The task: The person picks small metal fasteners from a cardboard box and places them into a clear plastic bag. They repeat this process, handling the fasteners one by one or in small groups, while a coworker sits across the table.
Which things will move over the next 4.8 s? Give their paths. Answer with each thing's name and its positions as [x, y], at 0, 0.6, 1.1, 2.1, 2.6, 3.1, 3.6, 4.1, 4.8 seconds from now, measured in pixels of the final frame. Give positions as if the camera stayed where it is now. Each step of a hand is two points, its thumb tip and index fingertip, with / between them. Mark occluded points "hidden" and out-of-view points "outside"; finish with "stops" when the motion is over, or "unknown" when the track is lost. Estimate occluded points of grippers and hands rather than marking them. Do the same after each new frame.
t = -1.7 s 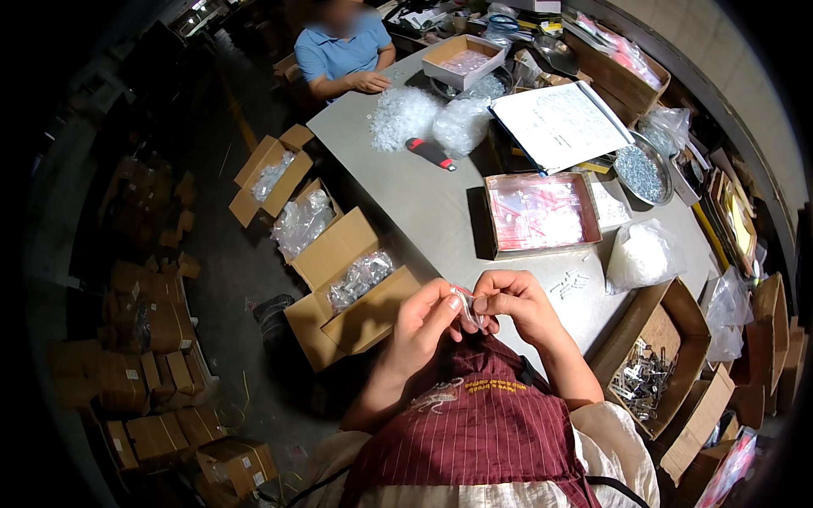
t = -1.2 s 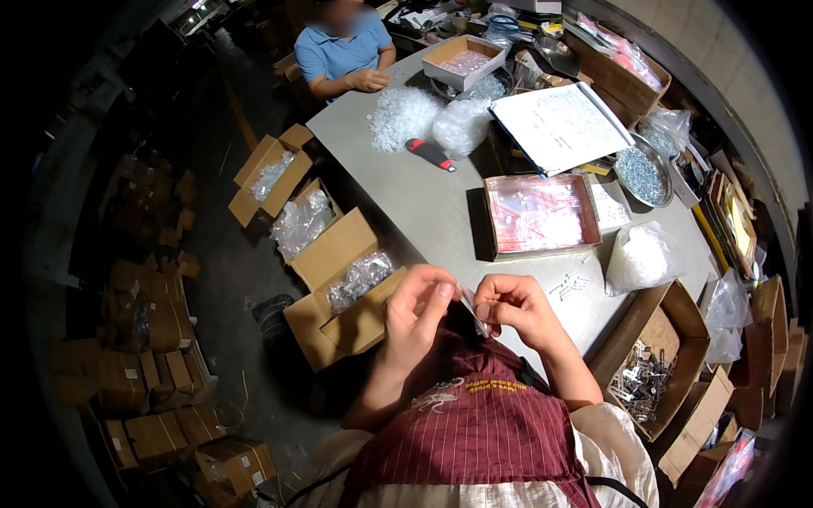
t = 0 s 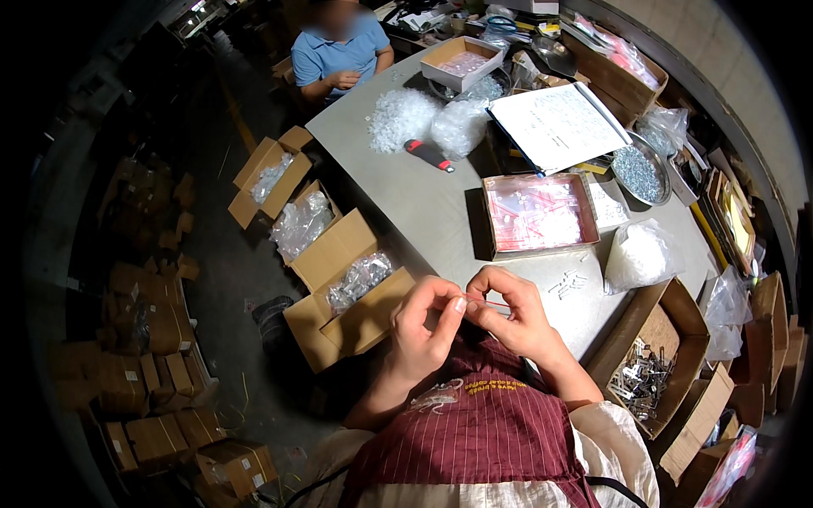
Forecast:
small clear zip bag with red stripe and metal fasteners: [481, 312] [479, 315] [478, 314] [464, 293] [470, 295] [467, 306] [473, 312] [469, 312] [546, 302]
left hand: [458, 299]/[458, 298] [457, 302]/[455, 297] [458, 299]/[458, 295] [429, 284]/[430, 276] [465, 300]/[458, 278] [484, 306]/[478, 302] [465, 309]/[459, 305] [445, 305]/[442, 299] [535, 278]/[526, 273]
right hand: [471, 307]/[480, 301] [480, 309]/[473, 302] [479, 307]/[473, 301] [489, 296]/[492, 288] [497, 302]/[505, 295] [498, 309]/[506, 302] [502, 313]/[510, 307] [500, 324]/[505, 312] [546, 310]/[549, 310]

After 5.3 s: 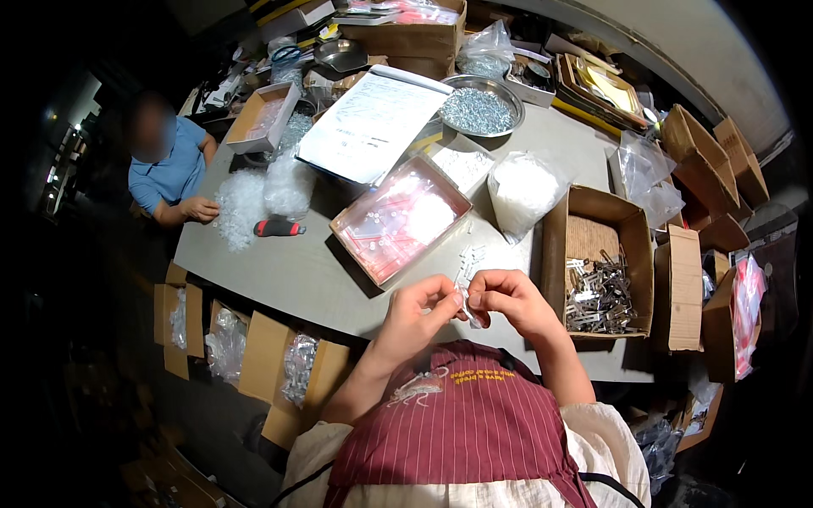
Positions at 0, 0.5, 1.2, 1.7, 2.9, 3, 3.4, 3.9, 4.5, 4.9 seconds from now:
small clear zip bag with red stripe and metal fasteners: [470, 307] [466, 306] [469, 297] [476, 309] [461, 305] [460, 307] [457, 311] [455, 318] [462, 322] [471, 309]
left hand: [461, 296]/[461, 304] [456, 292]/[459, 303] [447, 285]/[450, 275] [451, 291]/[449, 288] [436, 282]/[433, 284] [434, 283]/[432, 283] [426, 279]/[431, 279] [442, 281]/[441, 278] [469, 303]/[463, 311] [463, 299]/[465, 309]
right hand: [479, 304]/[471, 308] [477, 295]/[472, 304] [485, 298]/[490, 293] [473, 297]/[475, 288] [482, 301]/[484, 298] [482, 301]/[485, 299] [485, 309]/[484, 306] [471, 310]/[472, 307] [468, 325]/[486, 317] [480, 302]/[479, 312]

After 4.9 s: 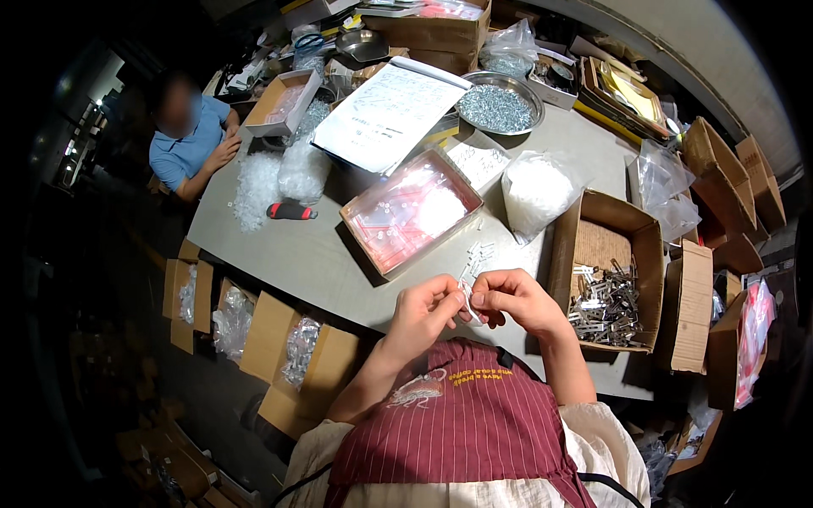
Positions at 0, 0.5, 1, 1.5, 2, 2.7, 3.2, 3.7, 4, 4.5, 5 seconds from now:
small clear zip bag with red stripe and metal fasteners: [469, 306] [470, 305] [475, 309] [480, 323] [481, 328] [469, 291] [477, 298] [477, 309] stops
left hand: [462, 295]/[463, 306] [462, 296]/[464, 306] [459, 298]/[464, 309] [460, 306]/[474, 315] [459, 317]/[472, 327] [454, 292]/[465, 296] [451, 283]/[454, 270] [462, 288]/[462, 280] [466, 287]/[466, 281] stops
right hand: [479, 301]/[478, 310] [487, 297]/[482, 310] [491, 296]/[486, 307] [496, 303]/[483, 319] [497, 311]/[487, 328] [488, 320]/[484, 294] [499, 310]/[501, 295] [490, 298]/[491, 286] [491, 296]/[495, 289] [490, 299]/[498, 292] [489, 298]/[506, 291]

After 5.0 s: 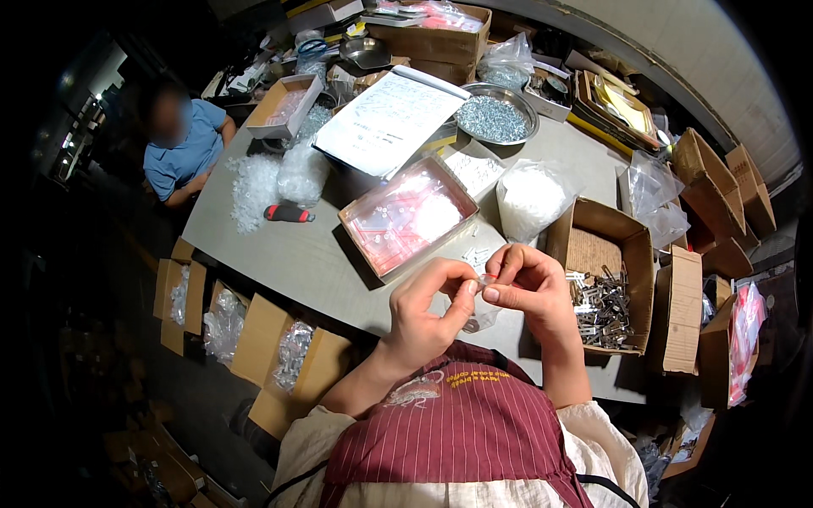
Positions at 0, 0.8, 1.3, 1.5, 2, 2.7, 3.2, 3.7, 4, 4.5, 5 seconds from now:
small clear zip bag with red stripe and metal fasteners: [480, 307] [484, 313] [486, 312] [486, 312] [483, 310] [481, 311] [467, 300] [459, 296] [457, 295] [461, 289] [452, 301]
right hand: [488, 295]/[504, 289] [491, 287]/[490, 283] [491, 289]/[490, 284] [487, 290]/[486, 286] [483, 290]/[489, 280] [484, 292]/[489, 283] [485, 299]/[487, 291] [488, 303]/[489, 297] [487, 305]/[490, 299] [492, 280]/[490, 276] [497, 270]/[488, 274]

